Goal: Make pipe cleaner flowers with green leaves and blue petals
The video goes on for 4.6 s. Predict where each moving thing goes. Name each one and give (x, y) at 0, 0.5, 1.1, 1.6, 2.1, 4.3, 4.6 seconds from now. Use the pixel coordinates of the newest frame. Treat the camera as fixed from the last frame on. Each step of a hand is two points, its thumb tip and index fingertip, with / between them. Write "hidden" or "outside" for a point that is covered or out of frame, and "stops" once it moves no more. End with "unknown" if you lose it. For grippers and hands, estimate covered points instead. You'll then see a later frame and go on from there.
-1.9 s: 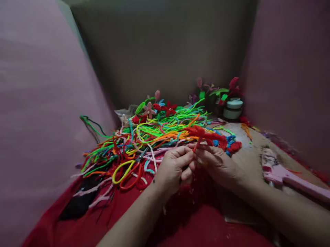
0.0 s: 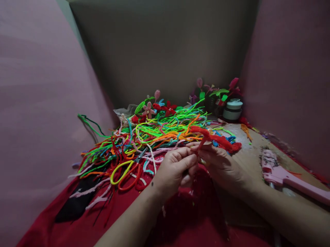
left hand: (198, 156)/(200, 161) (193, 159)/(197, 156) (195, 154)/(195, 156) (191, 159)/(198, 155) (196, 156)/(195, 162) (193, 158)/(196, 150) (193, 159)/(197, 152)

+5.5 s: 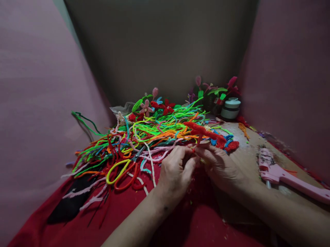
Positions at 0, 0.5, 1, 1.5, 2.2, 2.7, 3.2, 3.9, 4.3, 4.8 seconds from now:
red pipe cleaner flower: (201, 132) (199, 135) (199, 134) (194, 143) (191, 145) (189, 145) (191, 147) (217, 138) (211, 141) (205, 144)
left hand: (196, 157)/(195, 157) (189, 158)/(194, 155) (194, 153)/(192, 157) (196, 153)/(193, 154) (195, 152)/(196, 161) (195, 154)/(194, 153) (195, 155)/(194, 160) (179, 144)/(181, 149) (179, 147)/(181, 151) (182, 153)/(186, 156)
right hand: (198, 148)/(193, 148) (194, 153)/(190, 152) (194, 152)/(187, 153) (189, 160)/(189, 160) (187, 167)/(183, 169) (187, 166)/(181, 167) (187, 171)/(184, 177) (205, 152)/(203, 154) unknown

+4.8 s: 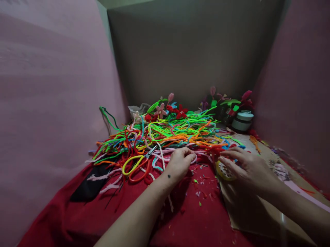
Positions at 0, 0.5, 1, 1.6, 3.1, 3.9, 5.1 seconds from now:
pair of green pipe cleaners: hidden hidden hidden (175, 114) (198, 149) (199, 139) (198, 149)
left hand: (195, 155)/(197, 159) (176, 141)/(179, 138) (174, 148)/(174, 143) (174, 148)/(176, 144) (196, 144)/(195, 146) (187, 143)/(184, 144) (198, 151)/(201, 155)
right hand: (222, 158)/(218, 156) (183, 127)/(182, 128) (186, 122)/(187, 123) (182, 117)/(183, 121) (193, 154)/(193, 148) (214, 134)/(221, 139) (201, 151)/(201, 155)

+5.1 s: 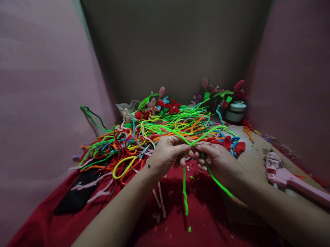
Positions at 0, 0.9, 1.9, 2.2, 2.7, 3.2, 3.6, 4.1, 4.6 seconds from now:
pair of green pipe cleaners: (192, 145) (198, 154) (202, 141) (199, 153) (201, 152) (192, 144) (185, 137) (183, 136) (186, 142)
left hand: (192, 148)/(195, 152) (191, 154)/(189, 154) (191, 156)/(200, 140) (193, 156)/(192, 155) (193, 157)/(193, 153) (181, 151)/(184, 150) (174, 145)/(176, 146) stops
right hand: (195, 147)/(195, 152) (194, 148)/(196, 155) (193, 152)/(194, 158) (193, 155)/(196, 163) (203, 154)/(200, 157) (227, 146)/(230, 151) (227, 129)/(230, 136) (243, 134)/(240, 142) (227, 145)/(219, 160)

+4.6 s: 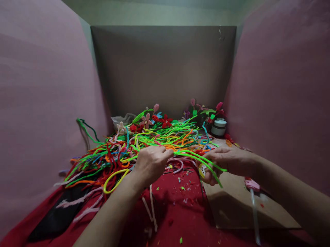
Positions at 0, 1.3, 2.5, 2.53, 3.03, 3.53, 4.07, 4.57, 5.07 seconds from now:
pair of green pipe cleaners: (177, 153) (187, 155) (181, 161) (182, 161) (184, 157) (186, 161) (184, 160) (182, 163) (183, 159)
left hand: (165, 156)/(166, 158) (179, 152)/(182, 153) (183, 156)/(181, 159) (183, 156)/(181, 158) (182, 155)/(175, 158) (186, 158)/(183, 159) (183, 154)/(183, 157) (184, 155)/(177, 160) unknown
right hand: (210, 155)/(204, 168) (189, 155)/(187, 163) (181, 164)/(184, 170) (182, 163)/(184, 169) (186, 159)/(187, 165) (187, 159)/(187, 166) (186, 160)/(185, 167) (183, 163)/(187, 171) (184, 160)/(186, 167)

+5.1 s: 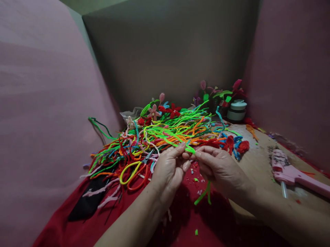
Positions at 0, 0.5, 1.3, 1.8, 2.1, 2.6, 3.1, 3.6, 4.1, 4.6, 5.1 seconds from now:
pair of green pipe cleaners: (193, 151) (197, 150) (194, 156) (196, 163) (201, 159) (202, 159) (198, 157) (190, 162) (192, 164) (186, 170) (186, 174)
right hand: (194, 152)/(197, 159) (199, 152)/(201, 159) (203, 166)/(199, 172) (203, 168)/(197, 172) (205, 161)/(202, 169) (210, 171)/(204, 180) (205, 164)/(202, 177) (202, 177)/(212, 192) (210, 187)/(217, 203) (186, 180)/(189, 190) (204, 188)/(205, 198)

